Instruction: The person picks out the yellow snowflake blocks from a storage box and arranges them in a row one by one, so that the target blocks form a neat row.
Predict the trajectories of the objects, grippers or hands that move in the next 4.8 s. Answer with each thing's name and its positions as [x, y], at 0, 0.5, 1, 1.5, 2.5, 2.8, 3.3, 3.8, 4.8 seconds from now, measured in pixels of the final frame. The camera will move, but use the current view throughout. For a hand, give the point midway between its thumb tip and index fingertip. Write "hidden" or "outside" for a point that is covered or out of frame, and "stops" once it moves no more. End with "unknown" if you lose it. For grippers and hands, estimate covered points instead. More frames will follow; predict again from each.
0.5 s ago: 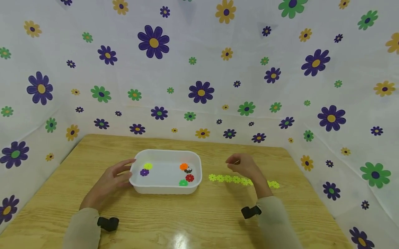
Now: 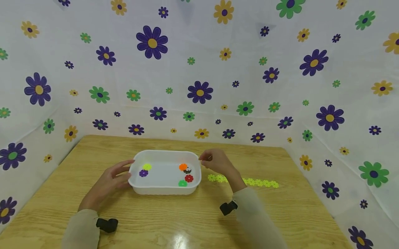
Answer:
yellow snowflake block: [147, 167] [147, 167] [147, 167] [147, 167] [146, 168] [144, 171] [145, 173] [149, 173] [183, 166]
right hand: [201, 161] [183, 163] [168, 165] [155, 167] [148, 168] [149, 168] [148, 170] [151, 169] [184, 161]

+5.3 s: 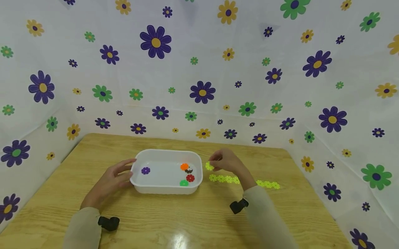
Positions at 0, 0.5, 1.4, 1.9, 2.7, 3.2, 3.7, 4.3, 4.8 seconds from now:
yellow snowflake block: [209, 166] [233, 168] [267, 175] [277, 178] [284, 184] stops
right hand: [210, 161] [233, 164] [267, 171] [276, 173] [284, 179] stops

